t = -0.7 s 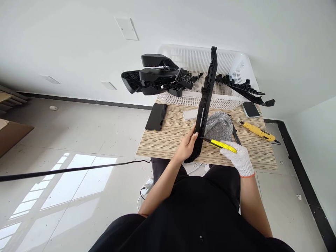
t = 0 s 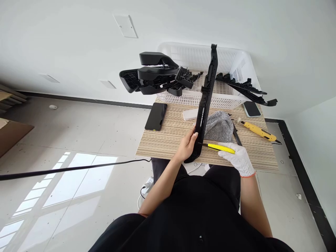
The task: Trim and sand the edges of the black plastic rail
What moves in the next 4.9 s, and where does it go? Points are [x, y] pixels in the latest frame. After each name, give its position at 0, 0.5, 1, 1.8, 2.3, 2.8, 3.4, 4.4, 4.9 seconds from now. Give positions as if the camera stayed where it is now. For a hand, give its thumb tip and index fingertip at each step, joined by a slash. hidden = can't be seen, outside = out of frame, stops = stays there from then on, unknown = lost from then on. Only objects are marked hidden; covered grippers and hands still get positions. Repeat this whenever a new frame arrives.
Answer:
bright yellow and black utility knife: [218, 147] [218, 147] [220, 143] [219, 147] [218, 147] [219, 144] [219, 146] [220, 144] [221, 141]
left hand: [197, 133]/[201, 125] [197, 132]/[202, 131] [197, 132]/[201, 133] [197, 132]/[201, 132] stops

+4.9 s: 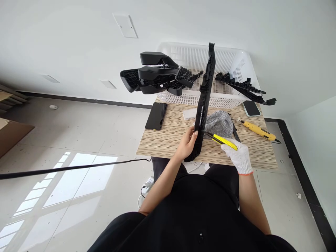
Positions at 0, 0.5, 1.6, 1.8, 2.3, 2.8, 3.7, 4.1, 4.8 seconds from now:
left hand: [197, 131]/[199, 130] [197, 131]/[198, 129] [204, 129]/[201, 130] [205, 124]/[201, 130] [205, 132]/[200, 127] [202, 140]/[197, 125] [202, 140]/[196, 119] stops

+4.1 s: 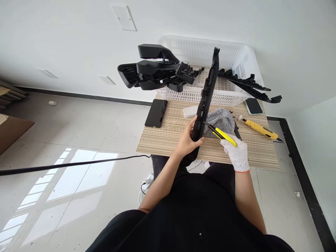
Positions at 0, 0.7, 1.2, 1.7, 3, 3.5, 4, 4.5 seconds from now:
right hand: [218, 142]/[219, 135] [219, 141]/[220, 135] [219, 140]/[219, 135] [217, 139]/[218, 131] [216, 134]/[219, 140] [216, 135]/[219, 139] [218, 135]/[219, 140] [217, 139]/[217, 134]

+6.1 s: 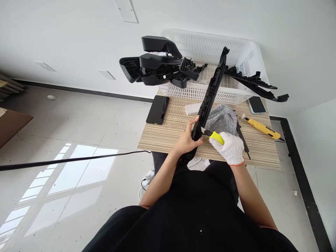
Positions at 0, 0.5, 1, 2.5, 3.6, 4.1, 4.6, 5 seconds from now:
right hand: [209, 139]/[222, 142] [209, 138]/[222, 142] [209, 138]/[223, 142] [210, 138]/[223, 139] [210, 137]/[224, 139] [211, 136]/[223, 138] [211, 136]/[224, 137] [212, 135]/[225, 135]

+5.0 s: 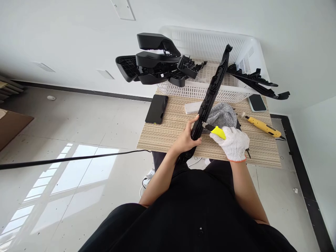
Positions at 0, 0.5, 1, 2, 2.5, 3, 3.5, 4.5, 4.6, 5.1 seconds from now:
bright yellow and black utility knife: [217, 132] [219, 129] [222, 131] [220, 129] [220, 129] [220, 130] [217, 129] [223, 125] [220, 125] [222, 130]
right hand: [211, 134]/[225, 134] [211, 134]/[223, 128] [216, 134]/[216, 124] [213, 131]/[217, 128] [214, 133]/[224, 130] [213, 132]/[224, 131] [212, 131]/[223, 132] [220, 128]/[225, 117] [218, 127]/[222, 117] [200, 130]/[202, 126]

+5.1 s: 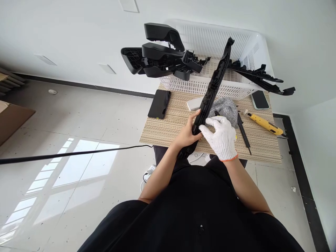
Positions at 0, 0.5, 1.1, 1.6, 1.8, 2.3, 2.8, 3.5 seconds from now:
bright yellow and black utility knife: [225, 125] [225, 125] [225, 125] [225, 126] [231, 121] [233, 122] [225, 122] [227, 121]
right hand: [203, 125]/[206, 122] [206, 123]/[206, 126] [255, 125]/[251, 128] [221, 130]/[226, 121] [228, 124]/[229, 119] [229, 130]/[229, 124] [224, 127]/[225, 122] [223, 125]/[224, 121]

